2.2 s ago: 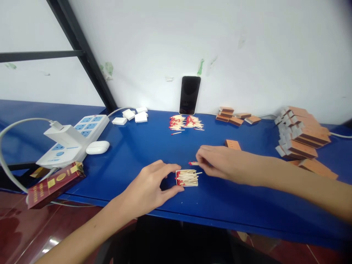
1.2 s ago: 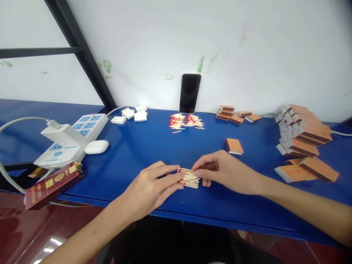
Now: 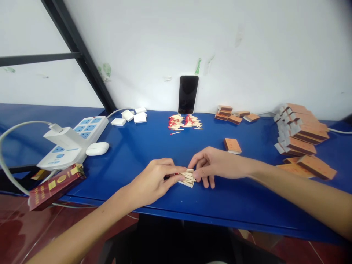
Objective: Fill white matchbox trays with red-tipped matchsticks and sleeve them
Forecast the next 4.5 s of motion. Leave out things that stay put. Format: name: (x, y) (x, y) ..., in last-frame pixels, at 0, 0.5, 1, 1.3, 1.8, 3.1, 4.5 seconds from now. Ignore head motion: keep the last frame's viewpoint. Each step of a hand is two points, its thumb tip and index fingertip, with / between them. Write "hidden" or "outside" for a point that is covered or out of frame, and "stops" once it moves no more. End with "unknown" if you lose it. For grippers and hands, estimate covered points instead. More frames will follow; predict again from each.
orange matchbox sleeve: (232, 146) (232, 146) (232, 146) (232, 146) (232, 146) (232, 146) (207, 181)
left hand: (184, 176)/(192, 170) (181, 178)/(190, 174) (180, 177)/(190, 175) (180, 177)/(191, 175) (181, 179)/(192, 178) (187, 184)/(192, 181) (178, 195)/(196, 185)
right hand: (193, 177)/(189, 175) (195, 176)/(192, 180) (194, 181)/(192, 179) (192, 186)/(192, 183) (186, 186)/(191, 184) (192, 181)/(193, 183) (208, 192)/(200, 178)

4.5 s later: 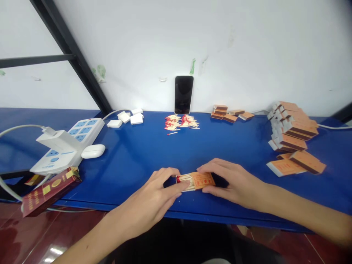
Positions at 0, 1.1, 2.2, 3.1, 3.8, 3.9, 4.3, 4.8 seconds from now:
orange matchbox sleeve: (202, 180) (309, 158) (294, 158) stops
empty white matchbox tray: hidden hidden (197, 167) (180, 164) stops
left hand: (174, 195)/(192, 184) (158, 147)/(157, 134) (199, 172)/(195, 160) (170, 130)/(171, 130) (180, 148)/(179, 150) (179, 142)/(178, 142) (167, 129)/(169, 131) (168, 128)/(168, 130)
right hand: (205, 191)/(197, 177) (309, 167)/(307, 157) (197, 127)/(195, 129) (196, 147)/(196, 153) (185, 126)/(184, 129) (185, 125)/(184, 128) (186, 126)/(184, 128) (187, 126)/(187, 129)

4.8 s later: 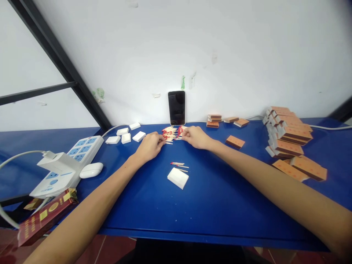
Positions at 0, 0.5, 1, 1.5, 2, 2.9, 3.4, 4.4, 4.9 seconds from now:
left hand: (164, 142)/(165, 143) (177, 156)/(178, 159) (164, 142)/(166, 142) (171, 146)/(171, 147) (171, 144)/(171, 145) (164, 141)/(167, 140) (172, 148)/(173, 150) (166, 142)/(169, 142) (166, 143)/(169, 146)
right hand: (184, 138)/(184, 141) (183, 139)/(184, 142) (183, 159)/(184, 160) (178, 140)/(177, 141) (180, 139)/(179, 141) (183, 152)/(184, 154) (184, 137)/(185, 140) (181, 143)/(181, 145) (172, 138)/(172, 141)

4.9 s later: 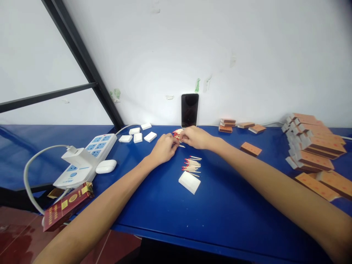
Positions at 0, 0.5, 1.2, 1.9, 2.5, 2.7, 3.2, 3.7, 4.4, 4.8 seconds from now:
left hand: (177, 145)/(179, 148) (178, 143)/(181, 143) (178, 153)/(178, 152) (182, 146)/(183, 149) (189, 151)/(189, 153) (183, 146)/(184, 146) (175, 143)/(178, 141) (177, 144)/(180, 141) (181, 146)/(181, 149) (188, 150)/(188, 153)
right hand: (183, 140)/(182, 142) (182, 142)/(182, 144) (187, 143)/(187, 146) (192, 144)/(191, 146) (195, 149)/(196, 152) (195, 154)/(196, 156) (199, 139)/(197, 140) (203, 142)/(204, 145) (197, 151)/(198, 154) (195, 139)/(196, 141)

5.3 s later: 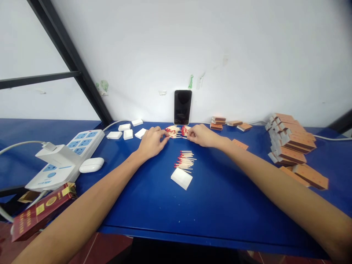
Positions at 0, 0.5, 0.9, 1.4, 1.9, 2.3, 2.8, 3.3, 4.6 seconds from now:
left hand: (169, 138)/(169, 137) (175, 140)/(176, 137) (175, 137)/(175, 137) (175, 139)/(176, 141) (184, 147)/(184, 147) (181, 144)/(182, 144) (180, 148)/(181, 151) (182, 148)/(182, 151) (169, 141)/(168, 143)
right hand: (190, 138)/(191, 143) (187, 145)/(185, 147) (189, 134)/(186, 135) (190, 136)/(191, 138) (190, 140)/(191, 143) (186, 145)/(187, 148) (187, 146)/(190, 147) (188, 144)/(191, 146) (186, 149)/(189, 151)

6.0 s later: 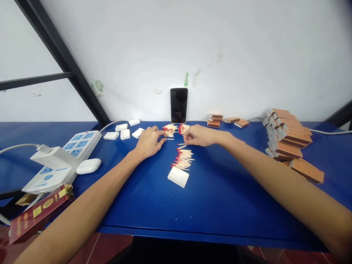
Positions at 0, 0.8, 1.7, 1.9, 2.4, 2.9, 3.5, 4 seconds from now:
empty white matchbox tray: (178, 177) (178, 177) (179, 183) stops
left hand: (166, 139)/(166, 137) (179, 142)/(180, 146) (176, 193)/(173, 178) (173, 198)/(171, 179) (177, 166)/(176, 151) (179, 167)/(180, 158) (180, 161)/(178, 162) (172, 158)/(175, 161)
right hand: (188, 144)/(188, 146) (187, 144)/(189, 146) (179, 173)/(188, 159) (180, 175)/(187, 159) (181, 168)/(182, 158) (183, 167)/(184, 159) (185, 160)/(187, 162) (189, 156)/(187, 160)

